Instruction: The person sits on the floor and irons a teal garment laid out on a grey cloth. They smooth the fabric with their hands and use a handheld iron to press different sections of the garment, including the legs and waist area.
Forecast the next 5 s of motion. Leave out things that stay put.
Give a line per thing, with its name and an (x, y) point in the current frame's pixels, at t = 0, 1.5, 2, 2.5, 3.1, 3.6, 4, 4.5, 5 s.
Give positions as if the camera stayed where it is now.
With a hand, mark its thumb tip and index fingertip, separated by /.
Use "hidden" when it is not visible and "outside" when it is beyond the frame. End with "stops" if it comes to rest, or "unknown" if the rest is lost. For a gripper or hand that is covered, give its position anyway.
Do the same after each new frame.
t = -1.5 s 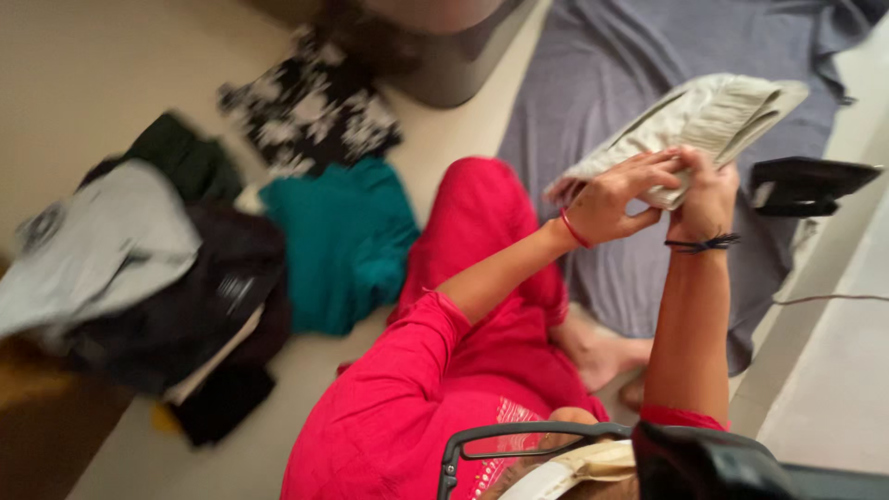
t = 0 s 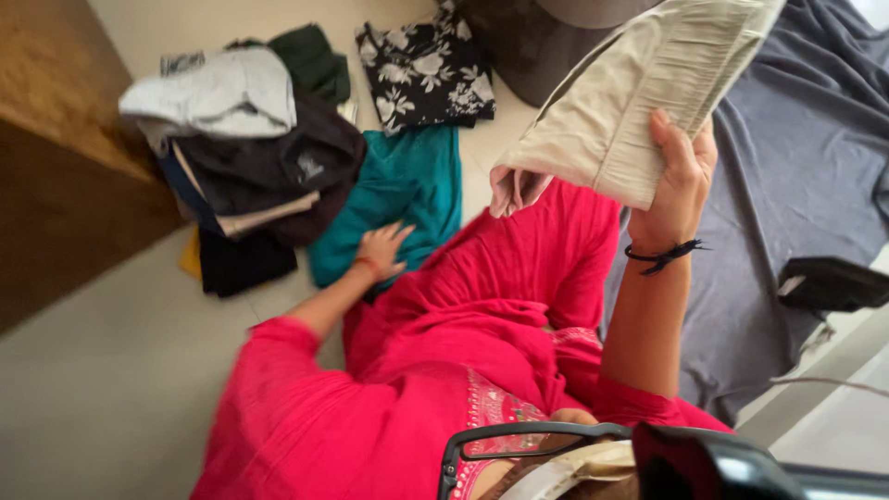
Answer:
folded cream trousers: (632, 97) (554, 207) (510, 120) (462, 65) stops
teal trousers: (393, 201) (424, 228) (389, 272) (371, 254) (482, 143) (663, 202) (569, 227) stops
black floral garment: (426, 72) (372, 28) outside stops
black clothes iron: (831, 285) (831, 285) (831, 285) (831, 285) (831, 285) (872, 331) (879, 334) (872, 342) (871, 340)
left hand: (403, 266)/(411, 226) (425, 91)/(423, 47) (451, 224)/(442, 199) (435, 229)/(436, 222) (557, 116)/(563, 113) outside (699, 294)/(727, 295) (598, 314)/(610, 297) (613, 308)/(620, 291)
right hand: (664, 119)/(670, 89) (576, 191)/(582, 176) (481, 86)/(511, 60) (606, 183)/(622, 162) (765, 362)/(798, 343) (781, 342)/(808, 321) (793, 340)/(821, 321) (791, 331)/(812, 320) (596, 325)/(592, 338)

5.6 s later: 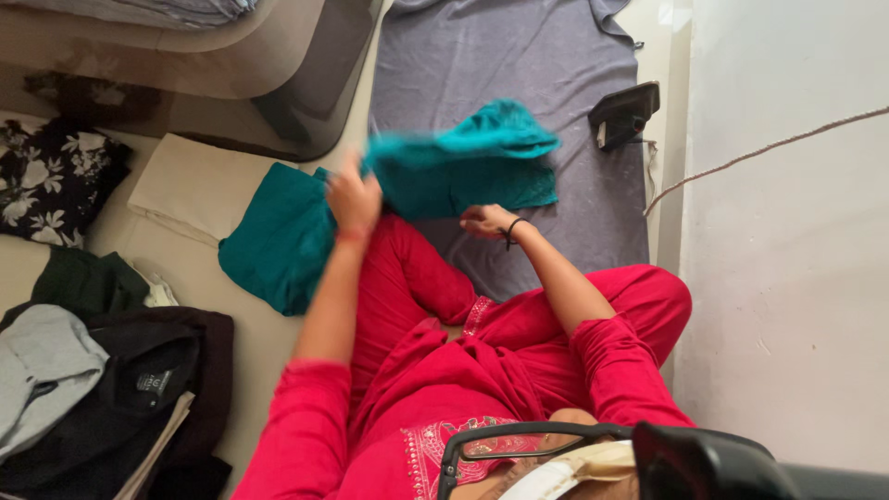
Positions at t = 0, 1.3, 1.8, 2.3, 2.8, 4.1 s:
teal trousers: (451, 167) (443, 153) (434, 152) (434, 152) (437, 159) (462, 207)
left hand: (367, 171)/(359, 148) (461, 189)/(443, 159) (446, 182)/(449, 170) (421, 171)/(439, 168) (421, 176)/(422, 170) (469, 197)/(449, 163)
right hand: (463, 225)/(465, 220) (509, 158)/(499, 151) (490, 170)/(488, 135) (446, 199)/(455, 166) (501, 155)/(503, 156) (510, 171)/(520, 161)

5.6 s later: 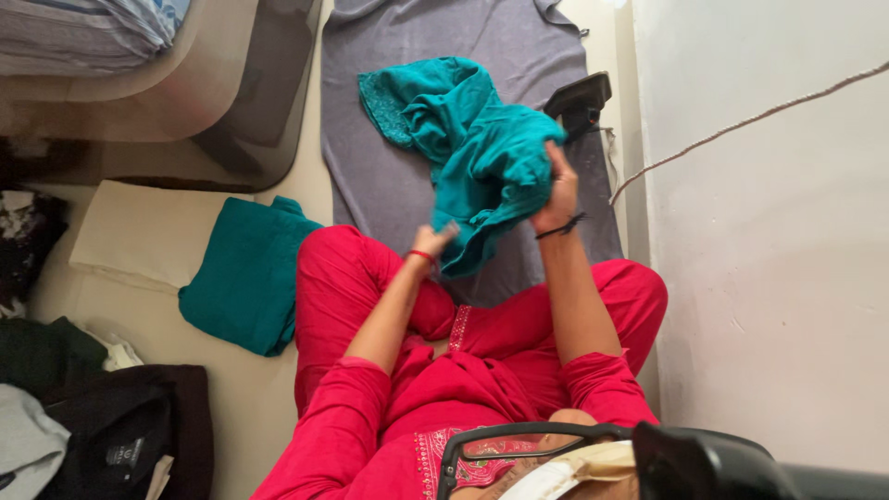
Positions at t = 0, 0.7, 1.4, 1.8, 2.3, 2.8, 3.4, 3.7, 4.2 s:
teal trousers: (472, 153) (439, 150) (436, 185) (433, 70) outside (441, 75) (434, 118) (427, 100) (430, 90)
left hand: (454, 217)/(449, 225) (378, 170)/(354, 163) (424, 190)/(420, 195) (407, 18)/(408, 11) outside (346, 158)/(324, 132) (372, 186)/(366, 164) (426, 178)/(423, 162) (425, 90)/(430, 72)
right hand: (555, 146)/(539, 139) (526, 149)/(557, 117) (465, 200)/(477, 189) (499, 67)/(499, 62) outside (527, 156)/(530, 134) (516, 190)/(521, 187) (546, 156)/(552, 156) (534, 148)/(540, 136)

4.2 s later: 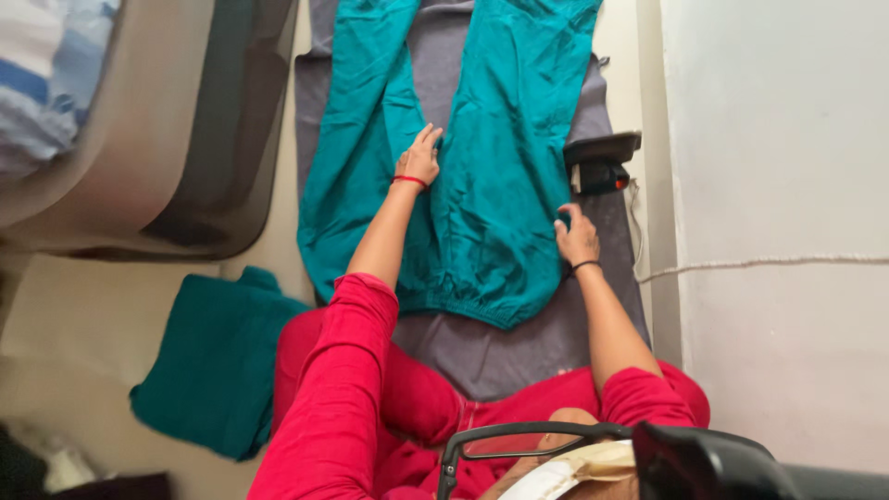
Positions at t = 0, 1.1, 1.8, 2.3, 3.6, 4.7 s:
teal trousers: (442, 167) (422, 157) (438, 148) (435, 152) (434, 169) (435, 166)
black clothes iron: (600, 162) (600, 162) (600, 162) (600, 162) (606, 142) (509, 240)
left hand: (434, 152)/(439, 132) (427, 199)/(410, 169) (450, 174)/(442, 148) (476, 214)/(469, 190) (490, 276)/(488, 265) (420, 259)/(403, 233)
right hand: (557, 222)/(564, 208) (549, 214)/(552, 211) (553, 203)/(566, 198) (592, 195)/(590, 207) (595, 173)/(637, 163) (520, 208)/(524, 216)

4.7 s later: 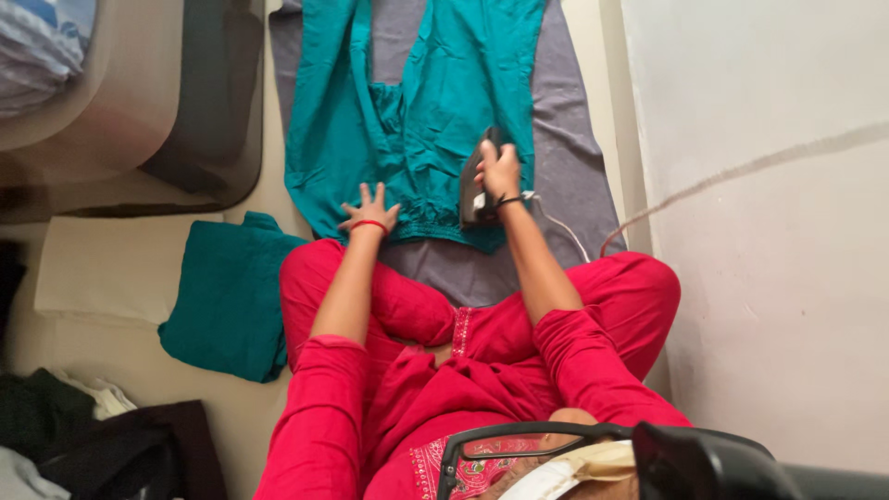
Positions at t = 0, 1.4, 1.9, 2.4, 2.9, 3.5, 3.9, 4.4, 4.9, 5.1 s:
teal trousers: (410, 111) (410, 111) (383, 97) (385, 99) (398, 113) (398, 113) (398, 113) (410, 113) stops
black clothes iron: (482, 178) (478, 188) (478, 176) (479, 174) (486, 164) (521, 133) (500, 197) (500, 171) (505, 137) (487, 164)
left hand: (399, 204)/(381, 181) (493, 105)/(507, 104) (511, 99)/(506, 99) (541, 93)/(541, 91) (509, 65)/(527, 55) (403, 205)/(401, 193) (432, 224)/(433, 211) (437, 223)/(431, 214) (426, 216)/(422, 205) (417, 205)/(423, 198)
right hand: (487, 141)/(493, 150) (489, 157)/(493, 166) (488, 147)/(495, 157) (485, 148)/(492, 156) (498, 128)/(502, 139) (532, 92)/(537, 105) (509, 158)/(514, 168) (516, 134)/(516, 145) (520, 97)/(522, 111) (503, 125)/(507, 137)

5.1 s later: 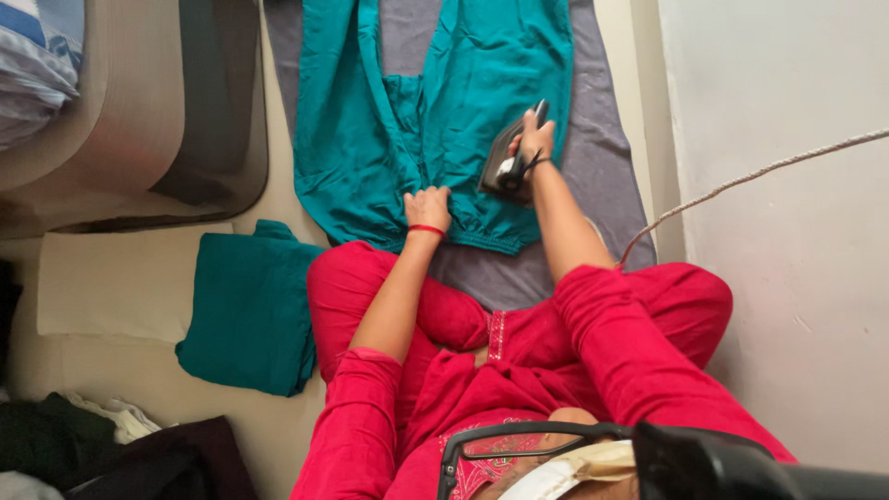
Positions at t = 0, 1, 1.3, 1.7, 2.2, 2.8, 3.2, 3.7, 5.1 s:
teal trousers: (428, 104) (430, 103) (433, 106) (438, 110) (441, 111) stops
black clothes iron: (513, 154) (500, 119) (497, 143) (510, 186) (515, 190) (522, 183) (511, 230) (509, 219) (504, 210)
left hand: (439, 201)/(445, 194) (452, 204)/(428, 202) (440, 210)/(427, 203) (453, 217)/(436, 219) (452, 218)/(434, 209) (449, 222)/(435, 216) (446, 223)/(437, 221) (439, 222)/(434, 220) (418, 183)/(408, 177)
right hand: (529, 110)/(533, 123) (511, 71)/(513, 84) (502, 98)/(508, 109) (507, 147)/(519, 152) (527, 148)/(531, 158) (512, 140)/(519, 153) (485, 231)/(489, 218) (482, 220)/(488, 208) (475, 213)/(481, 202)

